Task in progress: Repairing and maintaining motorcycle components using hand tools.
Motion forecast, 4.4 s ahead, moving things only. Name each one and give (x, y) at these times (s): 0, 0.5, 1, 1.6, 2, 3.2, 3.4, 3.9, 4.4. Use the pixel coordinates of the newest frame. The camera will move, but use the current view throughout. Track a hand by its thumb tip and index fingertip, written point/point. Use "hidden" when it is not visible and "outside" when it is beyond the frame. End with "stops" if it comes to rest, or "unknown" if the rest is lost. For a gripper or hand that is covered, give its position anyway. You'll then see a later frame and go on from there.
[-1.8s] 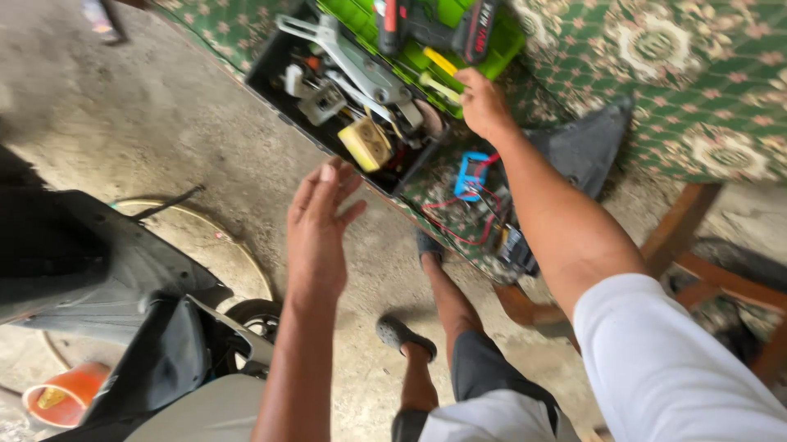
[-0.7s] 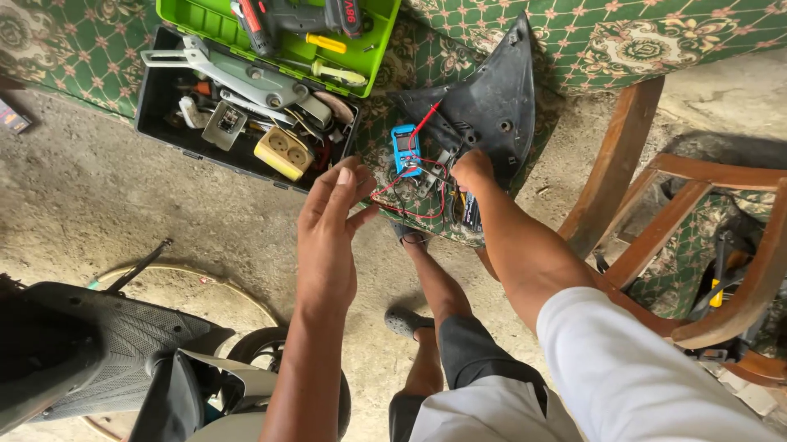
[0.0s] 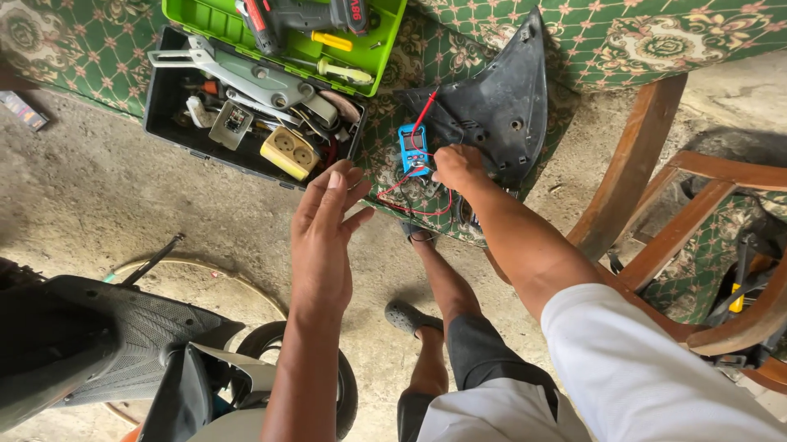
silver double-ended ring wrench: hidden (469, 128) (428, 110) (428, 110) (422, 104) outside outside outside outside
left hand: (333, 180)/(346, 163) (332, 222)/(343, 198) (345, 296)/(358, 264) (356, 205)/(369, 187) (358, 196)/(371, 180) outside outside outside outside
right hand: (437, 179)/(444, 169) (476, 116)/(475, 118) (476, 139)/(475, 134) (452, 121)/(447, 119) (413, 100)/(418, 94) (75, 389)/(87, 383) outside outside outside

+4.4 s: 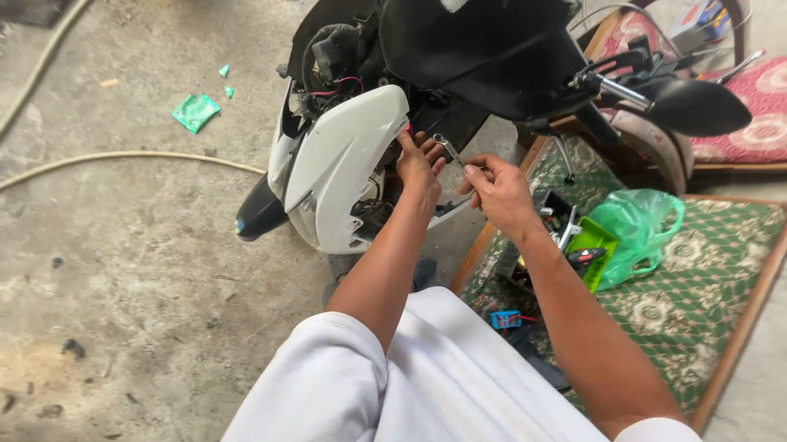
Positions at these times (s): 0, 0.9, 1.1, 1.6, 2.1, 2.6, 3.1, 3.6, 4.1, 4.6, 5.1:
silver double-ended ring wrench: (461, 163) (442, 141) (438, 141) (428, 153) (463, 150) (441, 142) (442, 141) (428, 154) (439, 139) (441, 137) (430, 150)
left hand: (402, 130)/(425, 134) (414, 135)/(421, 137) (414, 138)/(422, 144) (412, 140)/(418, 149) (414, 141)/(418, 146) (416, 143)/(418, 151) (416, 143)/(417, 161) stops
right hand: (469, 167)/(464, 167) (439, 131)/(439, 141) (436, 133)/(436, 143) (426, 146)/(422, 157) (465, 128)/(453, 147) (446, 140)/(440, 148) (444, 139)/(437, 145) (431, 154)/(423, 156) (444, 136)/(440, 149) (441, 135)/(442, 148) (430, 149)/(432, 167)

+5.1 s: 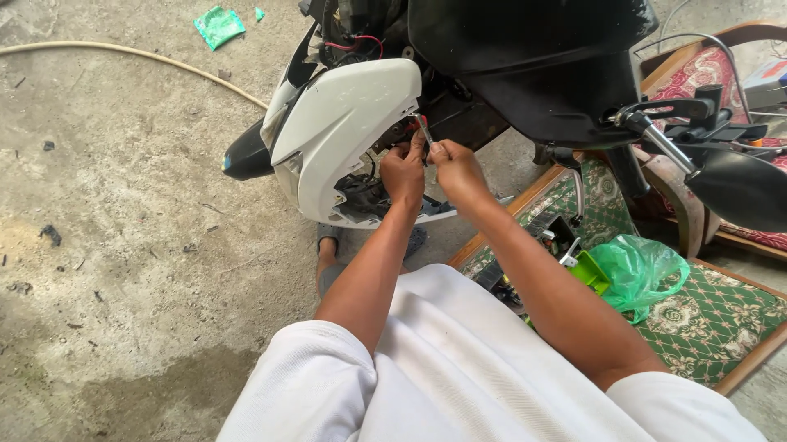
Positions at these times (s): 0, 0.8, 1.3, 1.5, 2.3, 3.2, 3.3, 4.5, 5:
silver double-ended ring wrench: (433, 145) (450, 133) (445, 138) (444, 136) (429, 145) (447, 135) (444, 134) (437, 126) (430, 130)
right hand: (434, 143)/(431, 163) (451, 129)/(452, 148) (447, 134)/(455, 159) (446, 133)/(457, 159) (436, 144)/(437, 172) (450, 129)/(445, 143) (445, 128)/(444, 147) (436, 114)/(448, 148) (432, 120)/(435, 153)

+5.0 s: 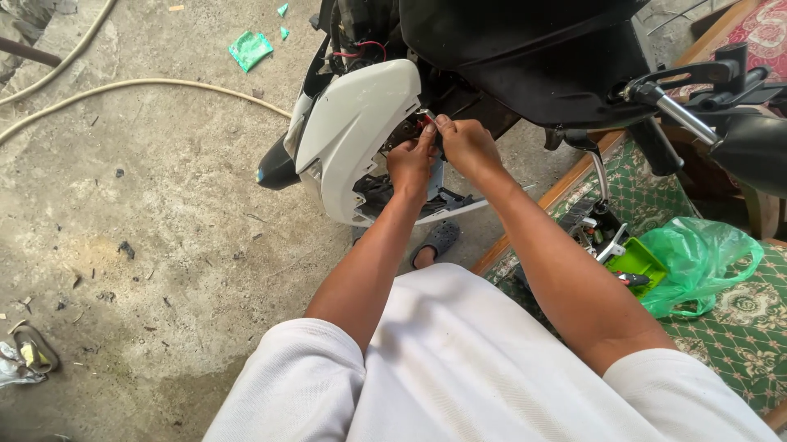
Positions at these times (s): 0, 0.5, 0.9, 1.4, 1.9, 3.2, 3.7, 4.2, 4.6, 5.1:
silver double-ended ring wrench: (439, 125) (436, 123) (439, 117) (462, 130) (452, 90) (332, 176) (284, 132) (266, 86) (276, 59) (283, 38)
left hand: (432, 125)/(433, 150) (432, 127)/(433, 152) (426, 134)/(425, 149) (404, 162)/(403, 158) (322, 106)/(321, 98) (232, 131)/(243, 124) (80, 57)/(102, 51) outside outside outside
right hand: (440, 115)/(447, 147) (444, 118)/(444, 147) (445, 119)/(450, 145) (453, 137)/(450, 153) (439, 98)/(435, 114) (339, 156)/(330, 153) (298, 105)/(293, 98) (281, 69)/(284, 62) (301, 44)/(302, 38) (312, 32)/(309, 25)

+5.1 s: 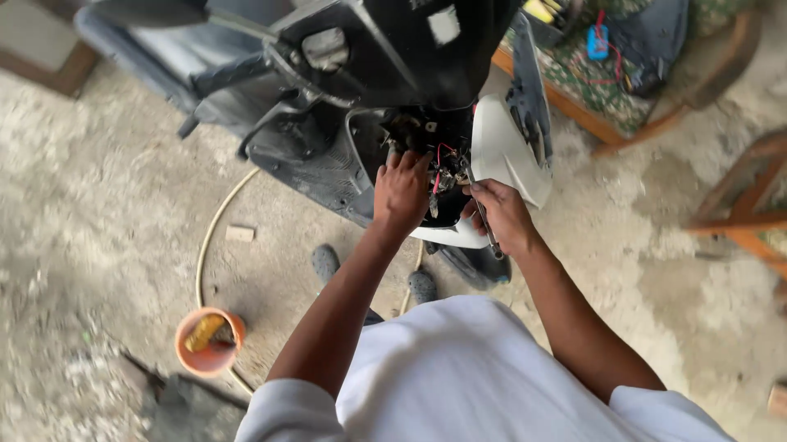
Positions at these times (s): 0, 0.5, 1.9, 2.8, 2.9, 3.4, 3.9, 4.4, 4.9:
silver double-ended ring wrench: (481, 210) (456, 186) (426, 185) (463, 160) (464, 172) (467, 166) (457, 166) (449, 179) (437, 179)
left hand: (428, 174)/(429, 154) (436, 156)/(441, 140) (423, 180)/(438, 160) (426, 161)/(430, 145) (427, 162)/(430, 147) (427, 162)/(432, 134) (429, 168)/(432, 147) (426, 166)/(431, 153) (420, 173)/(434, 158)
right hand: (476, 186)/(464, 192) (459, 173)/(449, 183) (443, 158)/(430, 167) (460, 157)/(464, 179) (456, 170)/(464, 190) (462, 170)/(452, 181) (454, 161)/(454, 173) (446, 158)/(440, 174) (442, 157)/(430, 173)

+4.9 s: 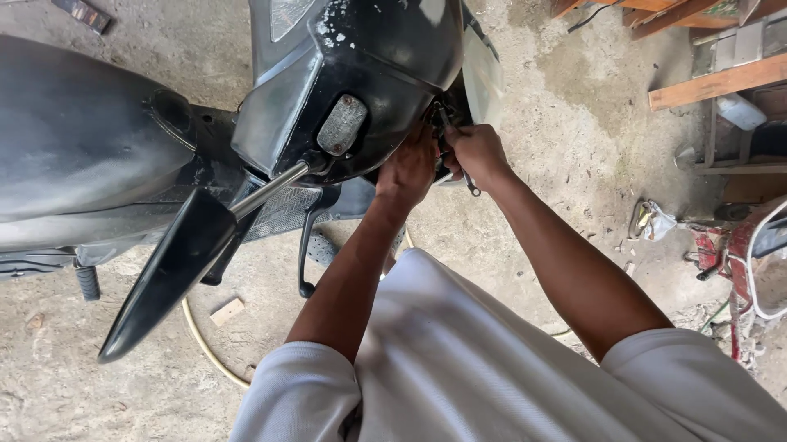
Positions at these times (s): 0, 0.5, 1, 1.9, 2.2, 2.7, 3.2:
silver double-ended ring wrench: (457, 150) (499, 150) (537, 160) (564, 141) (526, 159) (404, 290) (65, 421)
left hand: (430, 153)/(431, 129) (439, 134)/(430, 125) (424, 117)/(415, 111) (432, 116)/(424, 112) (479, 162)/(463, 151) (413, 320)/(420, 302) (94, 431)/(122, 406)
right hand: (447, 126)/(445, 148) (493, 134)/(482, 148) (537, 145)/(520, 158) (564, 126)/(548, 132) (535, 155)/(521, 155) (419, 299)/(400, 284) (235, 291)/(238, 274)

